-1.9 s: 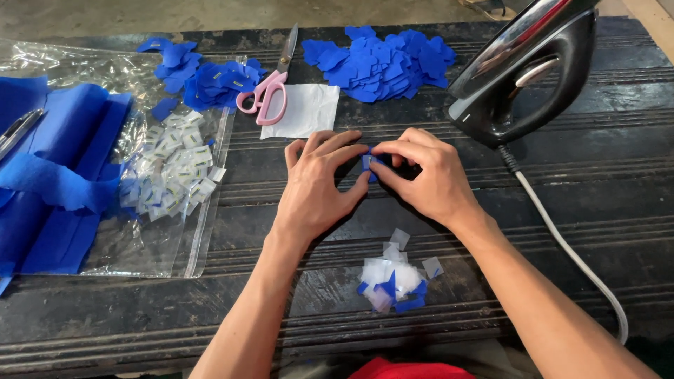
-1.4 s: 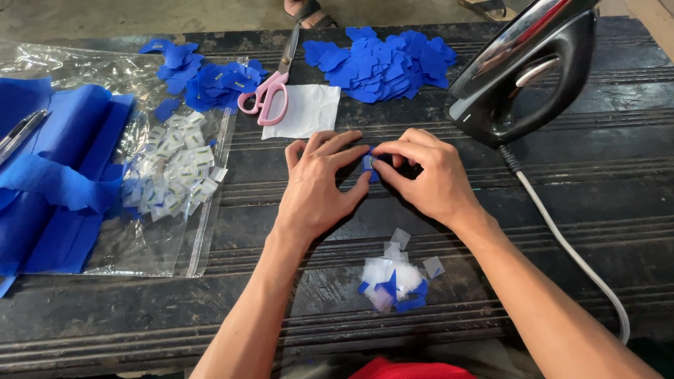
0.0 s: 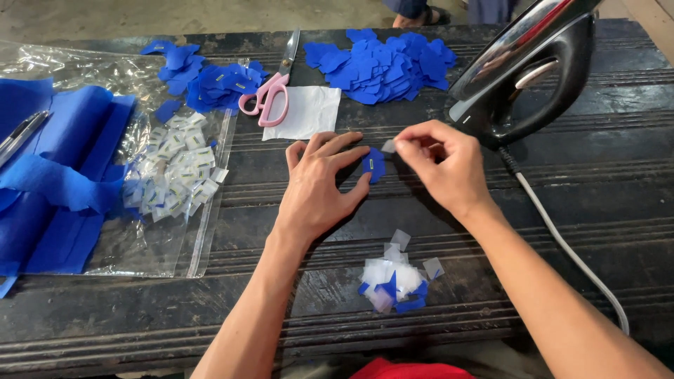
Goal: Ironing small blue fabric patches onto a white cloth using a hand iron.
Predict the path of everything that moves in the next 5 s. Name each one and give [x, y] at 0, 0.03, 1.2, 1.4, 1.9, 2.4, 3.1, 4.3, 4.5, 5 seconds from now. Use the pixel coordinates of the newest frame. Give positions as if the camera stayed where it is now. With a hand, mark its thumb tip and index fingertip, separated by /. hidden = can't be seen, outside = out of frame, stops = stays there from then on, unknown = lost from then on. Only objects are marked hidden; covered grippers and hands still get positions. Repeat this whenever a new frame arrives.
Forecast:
blue fabric patch with printed logo: [374, 165] [374, 165] [366, 156] [366, 158] [374, 145] [371, 144] [371, 158] [198, 70] hidden hidden
left hand: [368, 177]/[369, 152] [368, 177]/[369, 152] [360, 163]/[360, 154] [362, 163]/[362, 155] [364, 161]/[356, 123] [366, 172]/[361, 122] [350, 153]/[339, 113] [224, 65]/[200, 58] [223, 72]/[209, 70] [353, 103]/[354, 93]
right hand: [397, 145]/[397, 140] [400, 144]/[400, 140] [401, 144]/[393, 132] [374, 153]/[378, 121] [377, 151]/[385, 117] [372, 156]/[380, 119] [371, 160]/[374, 137] [375, 142]/[367, 149] [374, 142]/[366, 151] [381, 145]/[370, 155]

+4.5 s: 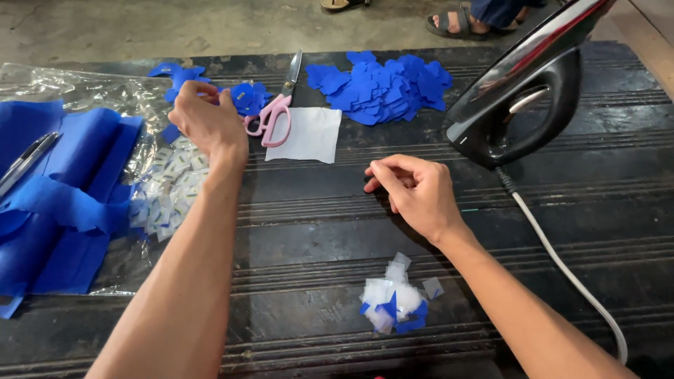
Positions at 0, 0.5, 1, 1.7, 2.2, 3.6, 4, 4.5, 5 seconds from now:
small blue fabric patch: hidden hidden hidden hidden [373, 151] [366, 190] [362, 193] [361, 187] [360, 186]
left hand: [229, 95]/[217, 94] [355, 126]/[356, 117] [364, 126]/[351, 119] [361, 97]/[359, 89] [379, 163]/[367, 140] [354, 182]/[341, 160] [354, 188]/[345, 165] [321, 170]/[322, 163] [355, 186]/[353, 176]
right hand: [375, 166]/[368, 174] [382, 168]/[371, 178] [383, 170]/[373, 179] [386, 166]/[373, 175] [368, 172]/[375, 155] [367, 187]/[372, 165] [368, 185]/[370, 181] [369, 180]/[371, 177] [370, 177]/[370, 174]

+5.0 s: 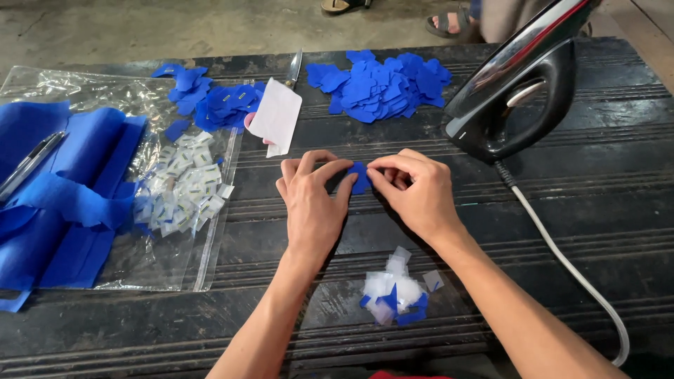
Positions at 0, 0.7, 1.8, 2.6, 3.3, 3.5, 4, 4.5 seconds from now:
left hand: [354, 179]/[351, 170] [341, 169]/[343, 162] [223, 188]/[222, 179] [352, 166]/[346, 141] [356, 170]/[348, 143] [352, 165]/[346, 142] [350, 165]/[345, 147] [352, 169]/[353, 155]

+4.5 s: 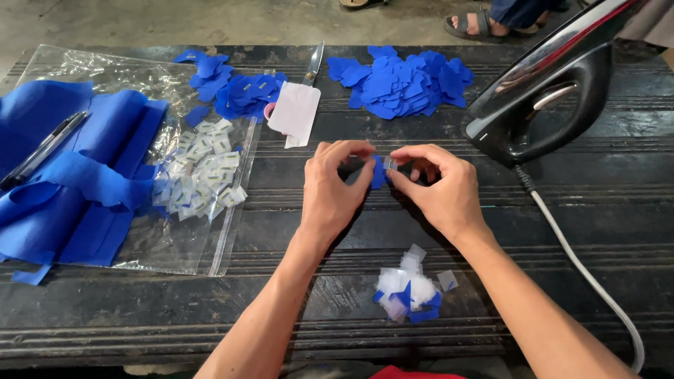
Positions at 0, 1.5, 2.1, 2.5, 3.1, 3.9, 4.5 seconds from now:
left hand: [373, 164]/[376, 150] [373, 187]/[373, 164] stops

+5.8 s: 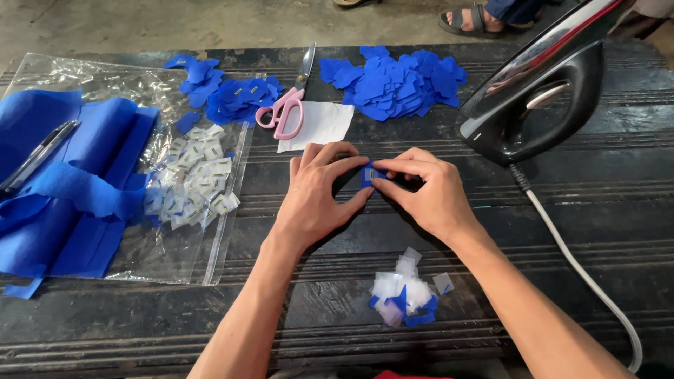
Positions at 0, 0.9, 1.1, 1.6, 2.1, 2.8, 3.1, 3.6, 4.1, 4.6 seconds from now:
small white cloth: [318, 125] [318, 125] [318, 125] [318, 125] [318, 125] [318, 125] [318, 125] [320, 123] [340, 126] [362, 151]
left hand: [370, 195]/[369, 165] [369, 194]/[369, 164] [369, 195]/[370, 164] [370, 194]/[368, 164] [370, 194]/[368, 165] [369, 191]/[368, 164] [369, 192]/[368, 163] [330, 167]/[329, 149] [338, 163]/[342, 136] [346, 187]/[355, 187]
right hand: [373, 182]/[372, 163] [373, 182]/[373, 162] [373, 182]/[374, 161] [372, 183]/[373, 163] [372, 182]/[373, 164] [377, 183]/[380, 163] [376, 182]/[380, 161] [376, 182]/[380, 161] [408, 146]/[397, 116] [405, 145]/[384, 145]

